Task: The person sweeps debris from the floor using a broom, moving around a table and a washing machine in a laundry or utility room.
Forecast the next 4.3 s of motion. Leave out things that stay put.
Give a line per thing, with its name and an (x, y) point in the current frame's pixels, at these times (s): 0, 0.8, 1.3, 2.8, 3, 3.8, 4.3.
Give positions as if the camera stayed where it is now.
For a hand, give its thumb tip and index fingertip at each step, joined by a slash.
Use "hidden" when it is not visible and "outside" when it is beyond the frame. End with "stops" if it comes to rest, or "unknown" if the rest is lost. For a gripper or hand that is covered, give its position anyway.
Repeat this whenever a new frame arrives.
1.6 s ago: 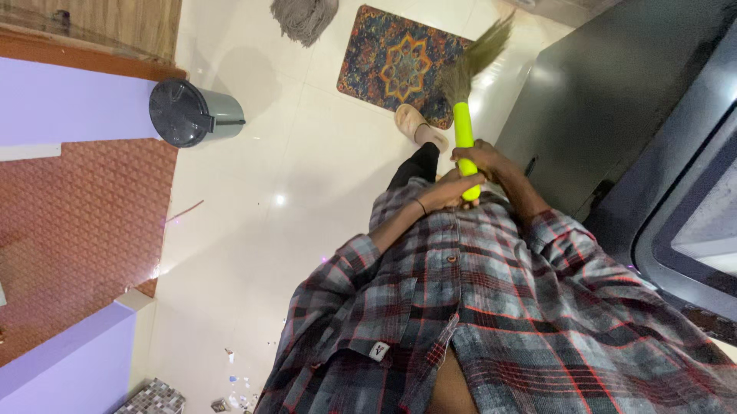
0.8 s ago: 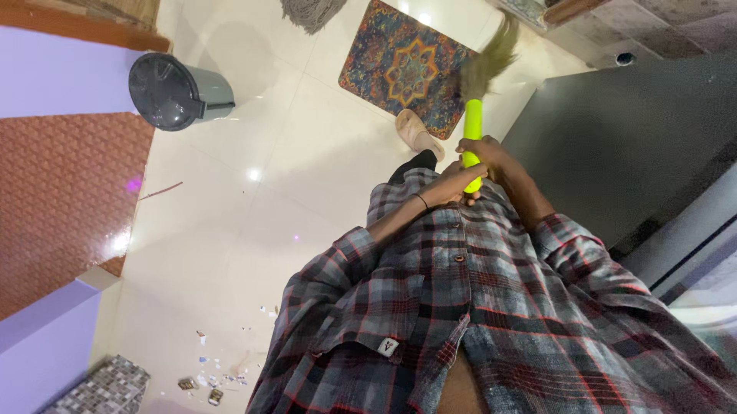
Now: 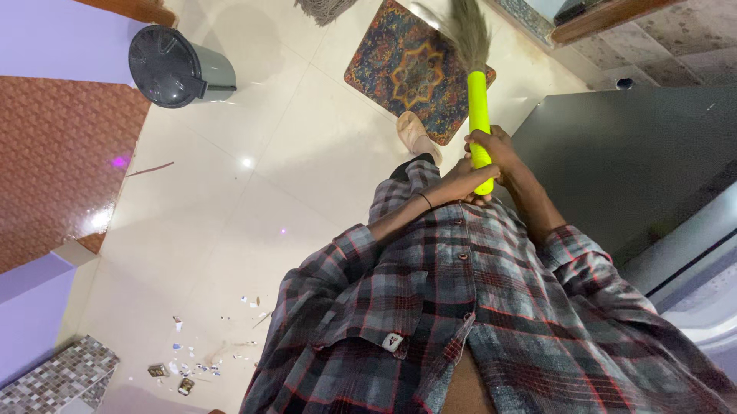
grass broom with neon green handle: (477, 78) (448, 78) (430, 94) (423, 43) (399, 60) (379, 20) (398, 24)
left hand: (498, 170)/(495, 175) (504, 165)/(499, 172) (500, 150)/(499, 162) (507, 105)/(517, 128) (486, 81)/(499, 103) (482, 5)/(498, 18) outside
right hand: (469, 137)/(475, 134) (468, 137)/(467, 131) (454, 139)/(456, 136) (476, 98)/(462, 86) (437, 80)/(440, 85) (433, 24)/(438, 27) outside

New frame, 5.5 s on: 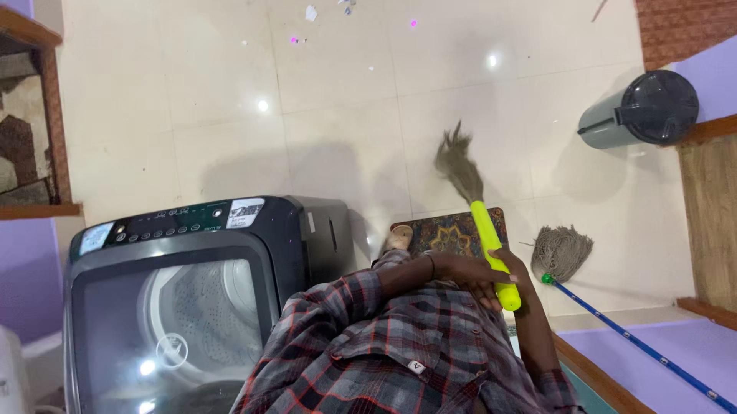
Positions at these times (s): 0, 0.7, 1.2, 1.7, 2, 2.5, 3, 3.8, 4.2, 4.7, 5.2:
grass broom with neon green handle: (478, 207) (473, 197) (488, 147) (448, 168) (402, 121) (395, 86) (321, 81) (281, 31) (225, 20) (121, 3) (147, 146)
left hand: (516, 279)/(503, 305) (491, 236)/(492, 244) (520, 228)/(518, 230) (475, 200)/(477, 213) (435, 164)/(438, 175) (414, 142)/(417, 153) (350, 104)/(359, 114) (295, 62)/(309, 82) (245, 37)/(261, 58) (158, 43)/(173, 51) (168, 79)/(180, 81)
right hand: (497, 256)/(485, 252) (468, 222)/(468, 230) (487, 201)/(488, 198) (450, 193)/(450, 200) (410, 160)/(413, 166) (395, 130)/(400, 137) (336, 111)/(343, 120) (292, 70)/(298, 82) (252, 60)/(263, 74) (170, 55)/(179, 62) (191, 124)/(199, 126)

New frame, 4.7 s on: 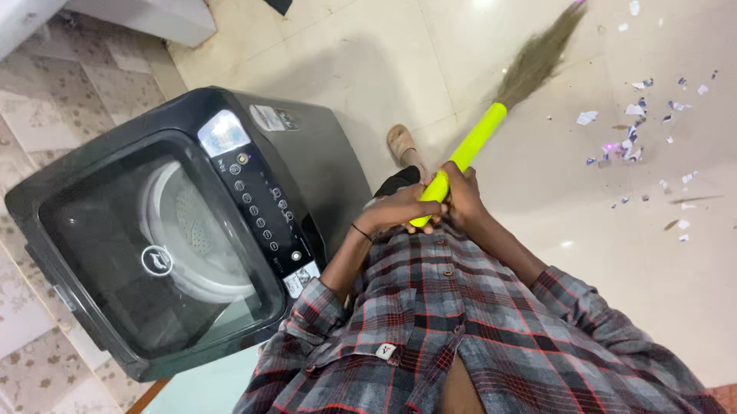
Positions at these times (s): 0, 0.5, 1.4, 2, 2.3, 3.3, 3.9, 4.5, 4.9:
grass broom with neon green handle: (497, 110) (349, 104) (327, 10) outside outside outside outside outside outside
left hand: (441, 211)/(440, 212) (422, 150)/(427, 153) (390, 90)/(392, 91) outside/(383, 8) outside outside outside outside outside
right hand: (448, 163)/(444, 166) (388, 144)/(392, 142) (358, 77)/(366, 71) outside/(362, 5) outside outside outside outside outside

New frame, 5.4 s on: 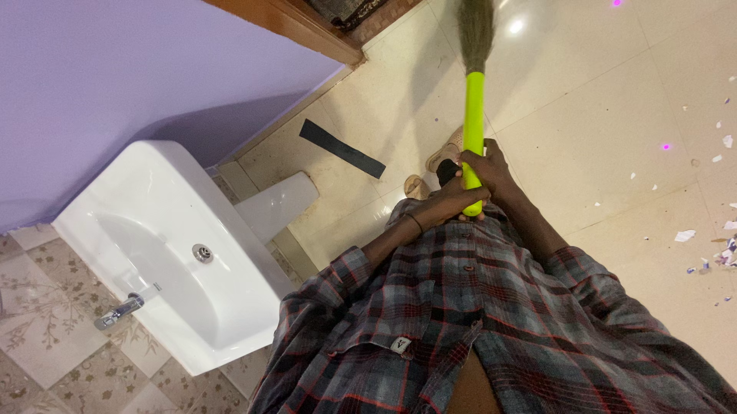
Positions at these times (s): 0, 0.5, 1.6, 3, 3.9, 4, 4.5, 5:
grass broom with neon green handle: (476, 78) (497, 90) (493, 80) (533, 179) (541, 211) (554, 209) (535, 108) (534, 109)
left hand: (488, 192)/(483, 197) (499, 170)/(492, 177) (461, 141)/(444, 152) (485, 185)/(467, 190) (499, 159)/(482, 166) (492, 142)/(481, 147) (426, 74)/(415, 83) (404, 83)/(393, 90)
right hand: (465, 153)/(475, 148) (473, 145)/(475, 153) (457, 130)/(450, 138) (488, 204)/(482, 205) (495, 229)/(489, 229) (493, 229)/(497, 234) (478, 183)/(499, 176) (482, 167)/(478, 187)

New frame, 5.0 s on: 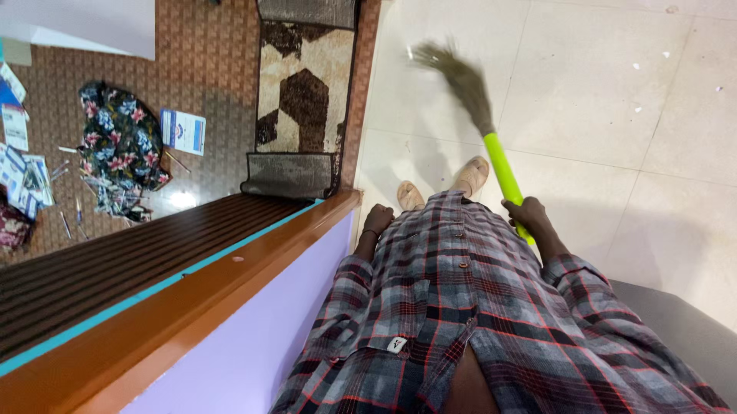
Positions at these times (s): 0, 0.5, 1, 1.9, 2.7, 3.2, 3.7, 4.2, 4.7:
grass broom with neon green handle: (491, 139) (497, 152) (538, 182) (519, 156) (530, 141) (573, 121) (471, 47) outside outside
left hand: (394, 208)/(392, 216) (397, 204)/(395, 212) (398, 200)/(394, 204) (396, 199)/(391, 204) (425, 175)/(416, 172) (417, 158)/(412, 162) (405, 131)/(401, 137) (392, 114)/(390, 121) (391, 108)/(389, 115)
right hand: (499, 205)/(513, 218) (526, 236)/(540, 234) (530, 254)/(540, 265) (533, 236)/(544, 240) (544, 235)/(553, 238) (550, 211)/(561, 223) (500, 130)/(510, 138) (504, 101)/(508, 105) (478, 81)/(484, 86)

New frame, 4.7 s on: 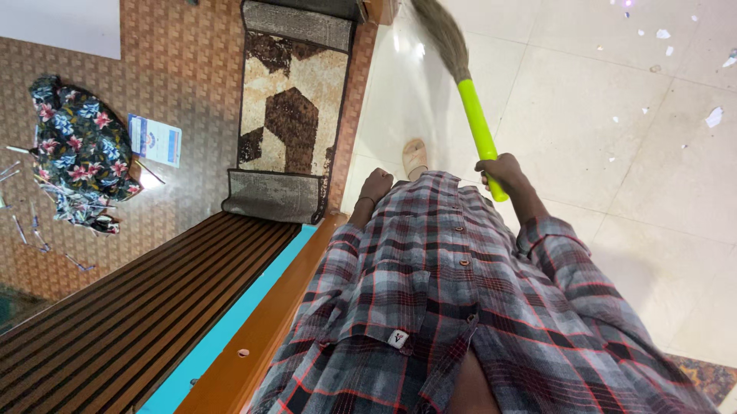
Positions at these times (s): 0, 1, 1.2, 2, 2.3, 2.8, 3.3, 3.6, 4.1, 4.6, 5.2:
grass broom with neon green handle: (465, 85) (531, 191) (562, 188) (685, 157) (638, 177) (507, 199) (571, 164) (596, 199) (531, 175) (566, 202) (553, 214)
left hand: (390, 176)/(387, 178) (448, 129)/(439, 133) (483, 115)/(471, 119) (595, 199)/(553, 197) (507, 192)/(503, 191) (467, 184)/(461, 180) (502, 170)/(494, 168) (501, 186)/(492, 183) (482, 186)/(471, 184) (492, 203)/(485, 201) (504, 218)/(492, 214)
right hand: (477, 168)/(483, 173) (525, 266)/(525, 270) (537, 260)/(536, 267) (570, 193)/(564, 190) (540, 169)/(533, 169) (480, 177)/(472, 174) (523, 150)/(515, 150) (536, 173)/(527, 169) (493, 163)/(497, 158) (510, 180)/(498, 178) (506, 193)/(528, 193)

